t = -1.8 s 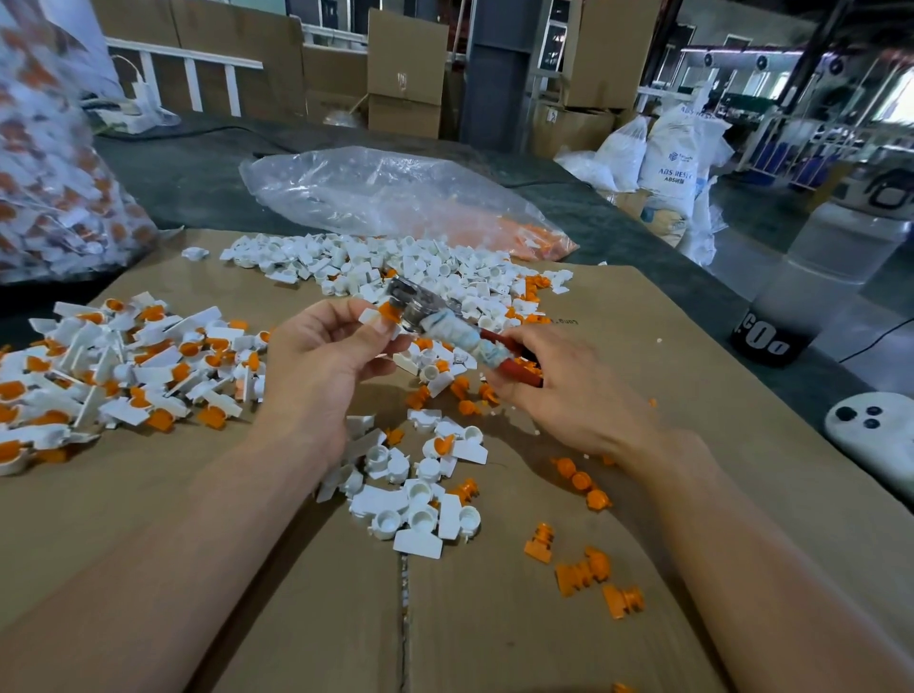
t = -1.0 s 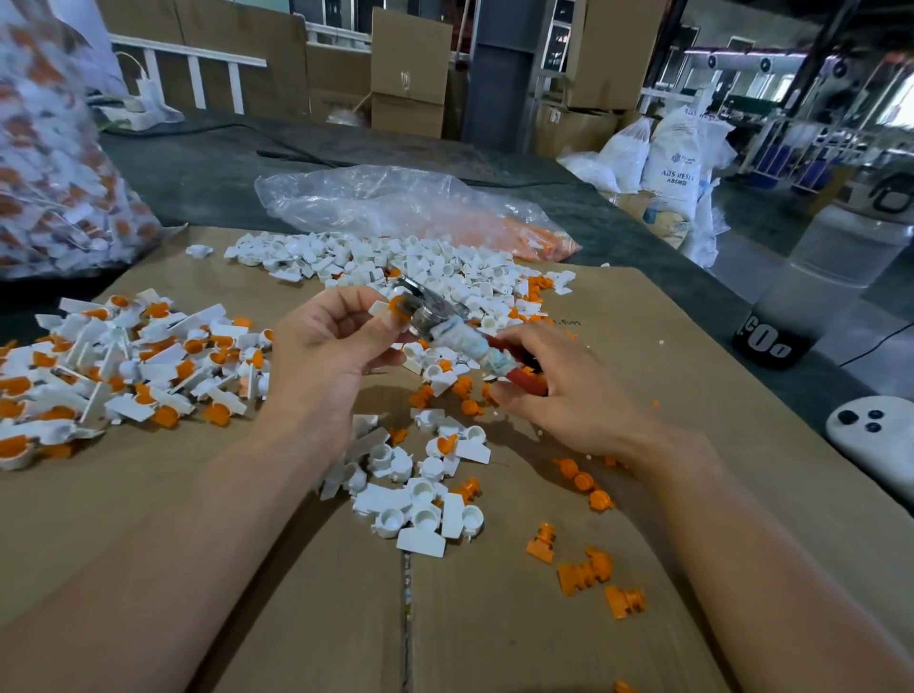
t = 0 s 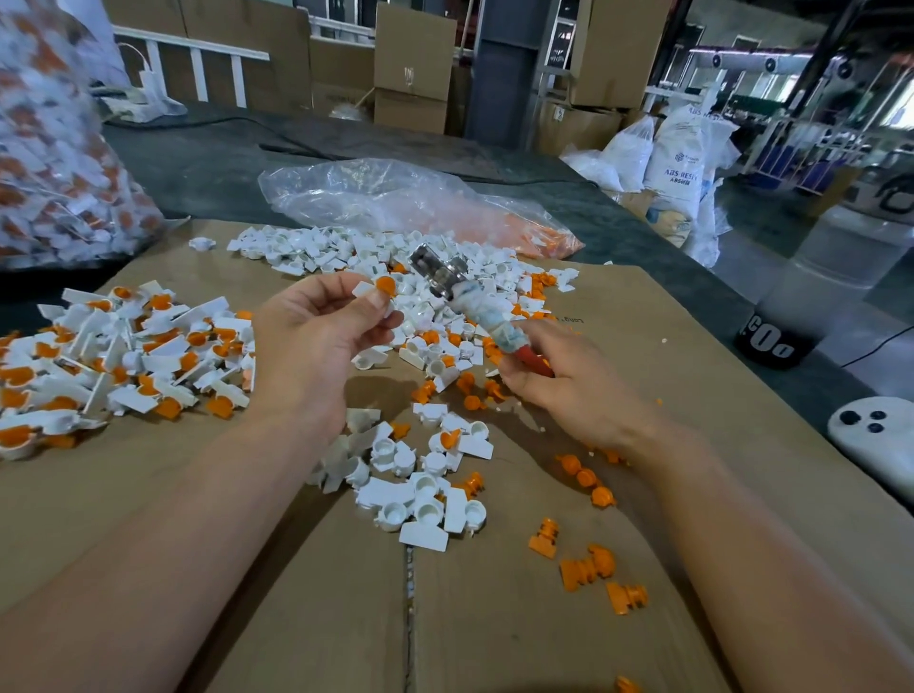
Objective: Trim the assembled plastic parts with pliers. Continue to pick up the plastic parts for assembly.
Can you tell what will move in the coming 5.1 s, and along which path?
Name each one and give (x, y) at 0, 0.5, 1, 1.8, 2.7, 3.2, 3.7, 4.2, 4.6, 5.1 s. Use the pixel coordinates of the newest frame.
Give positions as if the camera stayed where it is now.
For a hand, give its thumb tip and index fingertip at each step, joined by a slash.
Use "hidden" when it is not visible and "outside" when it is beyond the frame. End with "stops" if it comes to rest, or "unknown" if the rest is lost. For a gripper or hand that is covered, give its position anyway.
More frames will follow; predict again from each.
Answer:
red-handled pliers with tape wrap: (500, 326) (489, 342) (487, 343) (472, 355) (505, 344) (514, 357) (515, 371) (513, 376) (511, 381) (608, 385)
assembled white and orange plastic part: (376, 289) (389, 290) (387, 293) (377, 309) (310, 276) hidden hidden hidden hidden hidden
white plastic tabbed socket: hidden hidden hidden hidden hidden hidden hidden (367, 372) (378, 369) (349, 342)
left hand: (387, 293)/(378, 287) (401, 298)/(394, 288) (403, 300)/(394, 289) (389, 315)/(381, 303) (319, 273)/(343, 294) (250, 290)/(261, 285) (365, 354)/(381, 343) (360, 366)/(379, 349) (381, 359)/(384, 348) (374, 338)/(393, 329)
right hand: (486, 357)/(502, 363) (478, 371)/(490, 364) (477, 370)/(503, 379) (461, 379)/(491, 381) (491, 369)/(512, 317) (498, 388)/(531, 329) (486, 403)/(527, 343) (481, 414)/(523, 345) (478, 416)/(519, 354) (424, 382)/(408, 365)

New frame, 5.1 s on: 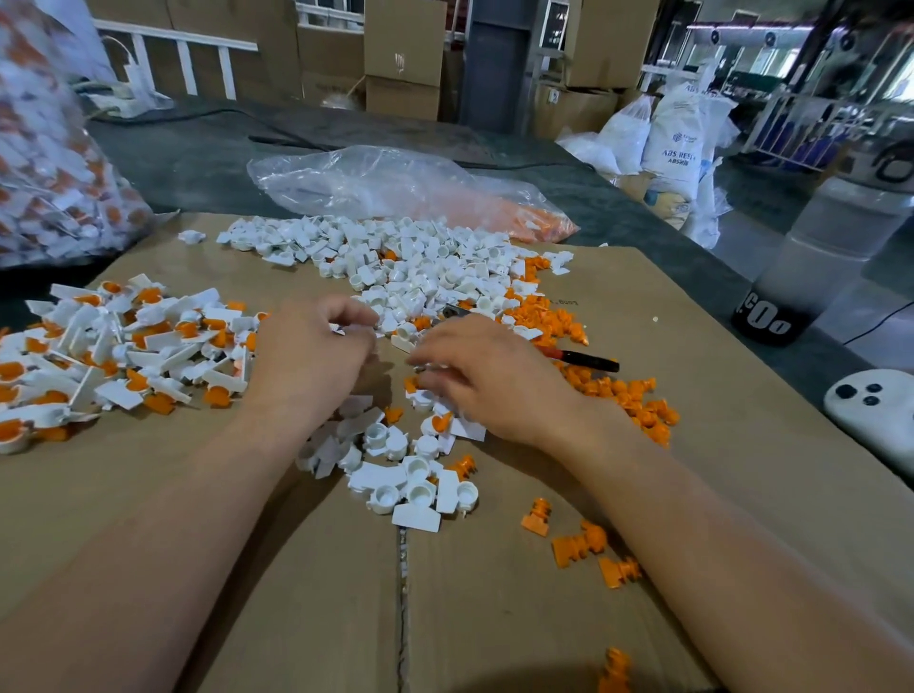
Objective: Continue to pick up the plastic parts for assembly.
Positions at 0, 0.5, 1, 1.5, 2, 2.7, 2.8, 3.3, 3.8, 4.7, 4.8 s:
white plastic tabbed socket: (340, 329) (375, 313) (392, 327) (414, 336) (424, 344) (426, 343) (426, 347) (424, 354) (430, 346) stops
orange plastic plug: hidden hidden hidden (439, 342) (438, 348) (440, 346) (442, 350) (438, 356) (445, 350) (444, 360) (442, 361)
left hand: (365, 324)/(384, 314) (383, 327)/(392, 310) (403, 339)/(401, 325) (421, 348)/(412, 347) (434, 367)/(441, 333) (437, 368)/(441, 335) (438, 370)/(442, 338) (437, 370)/(441, 339) (442, 366)/(449, 332) (439, 367)/(445, 353) (437, 370)/(434, 360)
right hand: (416, 367)/(401, 351) (418, 373)/(400, 369) (438, 380)/(405, 383) (433, 338)/(442, 331) (432, 346)/(446, 349) (439, 350)/(449, 356) (443, 352)/(457, 359) (432, 362)/(450, 363) (437, 361)/(454, 358) (428, 386)/(430, 336) (428, 385)/(426, 341)

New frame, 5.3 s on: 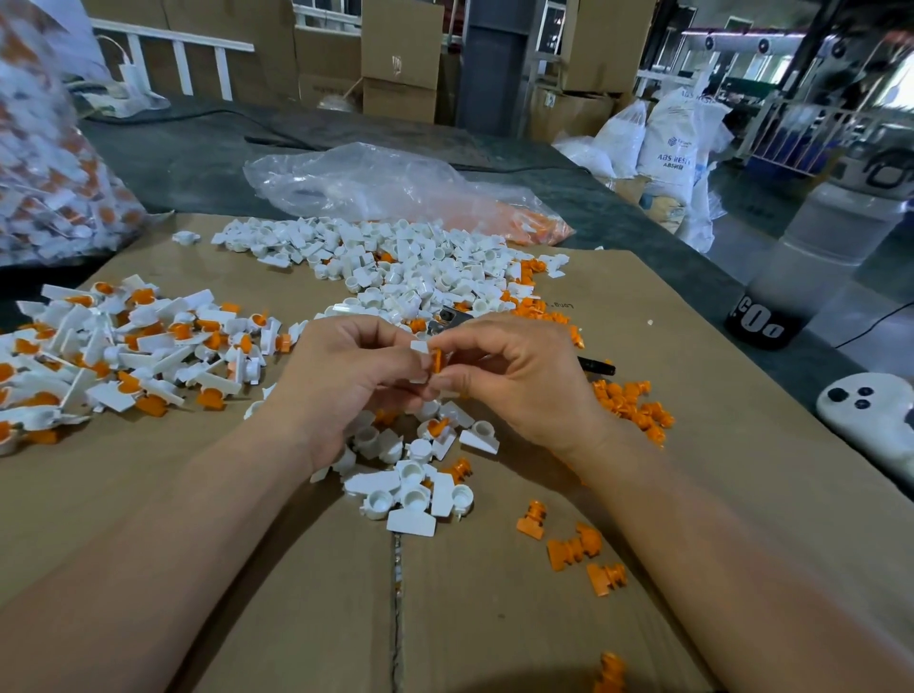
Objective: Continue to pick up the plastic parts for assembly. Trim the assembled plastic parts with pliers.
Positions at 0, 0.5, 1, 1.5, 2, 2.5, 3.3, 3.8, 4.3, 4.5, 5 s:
red-handled pliers with tape wrap: (593, 366) (593, 366) (593, 366) (593, 366) (593, 366) (593, 366) (593, 366) (503, 363) (504, 346) (500, 322) (478, 333)
white plastic tabbed socket: (421, 349) (428, 347) (422, 348) (422, 349) (417, 345) (419, 353) (413, 341) (406, 337) (393, 333) (384, 322) (370, 297)
orange plastic plug: (437, 360) (444, 362) (439, 359) (440, 359) (432, 352) (434, 362) (428, 347) (423, 341) (409, 335) (401, 322) (387, 296)
left hand: (432, 368)/(421, 364) (443, 364)/(429, 361) (435, 367)/(424, 362) (440, 375)/(437, 366) (428, 364)/(416, 359) (431, 373)/(424, 364) (424, 354)/(416, 349) (420, 353)/(415, 345) (407, 346)/(407, 343) (399, 329)/(398, 327) (388, 296)/(383, 297)
right hand: (430, 372)/(425, 334) (431, 386)/(427, 335) (432, 371)/(423, 335) (430, 370)/(421, 342) (437, 372)/(426, 333) (432, 371)/(423, 340) (526, 351)/(552, 310) (486, 397)/(515, 340) (511, 362)/(523, 335) (520, 349)/(506, 313) (484, 359)/(477, 317)

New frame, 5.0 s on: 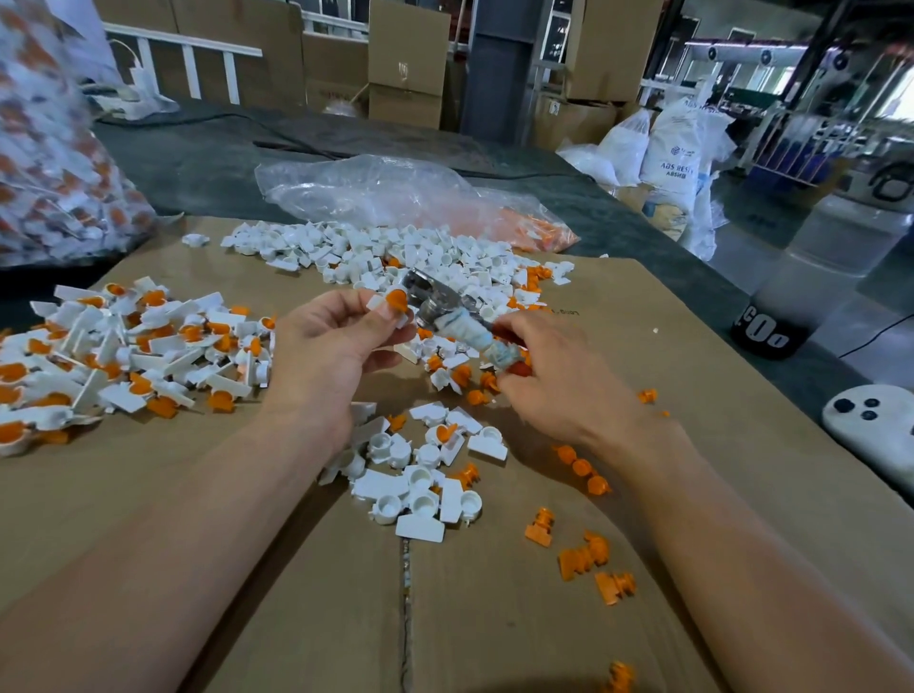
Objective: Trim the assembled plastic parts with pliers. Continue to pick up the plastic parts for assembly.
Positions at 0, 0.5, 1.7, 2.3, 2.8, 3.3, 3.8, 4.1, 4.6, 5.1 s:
red-handled pliers with tape wrap: (488, 340) (482, 347) (472, 359) (516, 332) (530, 353) (525, 363) (520, 368) (518, 375) (529, 403) (529, 403)
white plastic tabbed socket: (380, 303) (387, 304) (376, 319) (353, 308) (240, 302) hidden hidden hidden hidden hidden
orange plastic plug: (397, 302) (402, 306) (392, 319) (347, 292) (226, 296) hidden hidden hidden hidden hidden
white plastic tabbed socket: hidden hidden hidden hidden hidden hidden hidden (406, 368) (421, 361) (439, 352)
left hand: (397, 301)/(393, 303) (404, 305)/(400, 306) (394, 326)/(391, 326) (348, 299)/(351, 297) (234, 304)/(261, 306) (376, 311)/(400, 308) (394, 361)/(427, 335) (392, 368)/(420, 333) (419, 353)/(425, 345) (430, 363)/(439, 339)
right hand: (492, 365)/(484, 323) (485, 371)/(492, 367) (465, 366)/(488, 371) (486, 346)/(522, 330) (494, 371)/(539, 335) (486, 380)/(532, 346) (479, 386)/(530, 352) (473, 397)/(523, 353) (474, 342)/(489, 314) (468, 361)/(448, 357)

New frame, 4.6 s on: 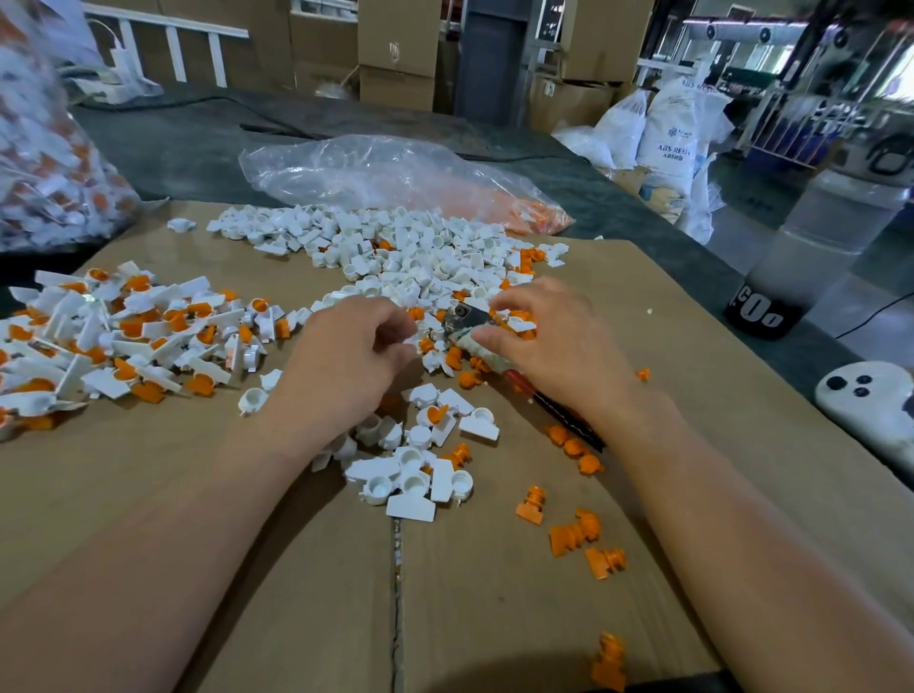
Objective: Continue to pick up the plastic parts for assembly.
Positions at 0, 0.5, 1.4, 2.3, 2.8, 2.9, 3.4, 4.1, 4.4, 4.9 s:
white plastic tabbed socket: (413, 342) (430, 332) (424, 329) hidden hidden hidden hidden hidden hidden hidden
white plastic tabbed socket: (480, 424) (480, 424) (480, 424) (480, 424) (493, 441) (472, 391) (425, 334) (434, 344) (438, 345) (433, 357)
orange plastic plug: hidden hidden hidden hidden hidden hidden (449, 318) (448, 330) (452, 334) (444, 346)
left hand: (410, 334)/(416, 326) (421, 344)/(430, 319) (413, 298)/(435, 311) (498, 413)/(492, 394) (515, 425)/(511, 418) (484, 368)/(486, 372) (436, 341)/(433, 318) (443, 366)/(453, 314) (446, 358)/(444, 324) (443, 364)/(439, 339)
right hand: (466, 323)/(482, 295) (461, 342)/(440, 339) (448, 330)/(455, 325) (468, 313)/(480, 315) (461, 319)/(475, 321) (465, 316)/(479, 321) (447, 318)/(457, 314) (445, 329)/(451, 326) (447, 335)/(456, 333) (440, 346)/(448, 353)

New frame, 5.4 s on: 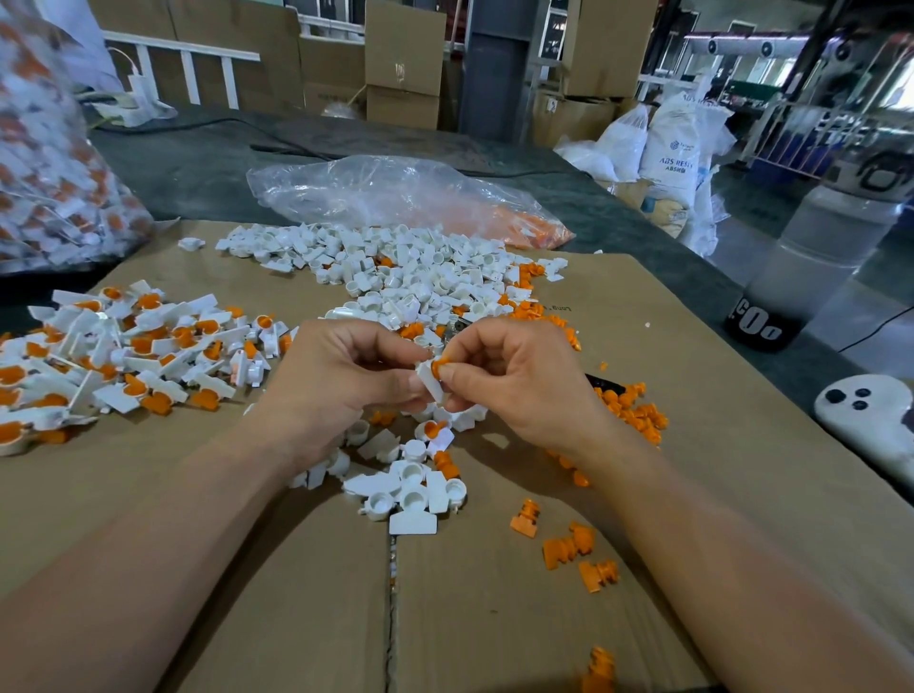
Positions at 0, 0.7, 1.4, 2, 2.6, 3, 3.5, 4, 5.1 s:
white plastic tabbed socket: (428, 379) (426, 376) (426, 348) (421, 360) (414, 359) (414, 360) (408, 349) (417, 360) (420, 365)
orange plastic plug: (440, 367) (436, 364) (442, 352) (434, 367) (432, 367) (431, 367) (420, 352) (432, 365) (436, 376)
left hand: (432, 387)/(436, 367) (434, 383)/(442, 359) (432, 368)/(456, 337) (434, 376)/(419, 375) (425, 379)/(417, 374) (424, 377)/(422, 368) (419, 367)/(416, 362) (431, 376)/(428, 367) (432, 380)/(427, 375)
right hand: (435, 368)/(439, 372) (432, 364)/(436, 370) (425, 364)/(447, 339) (415, 390)/(433, 339) (423, 382)/(413, 328) (429, 383)/(419, 337) (431, 374)/(412, 333) (425, 381)/(412, 322) (432, 369)/(434, 381)

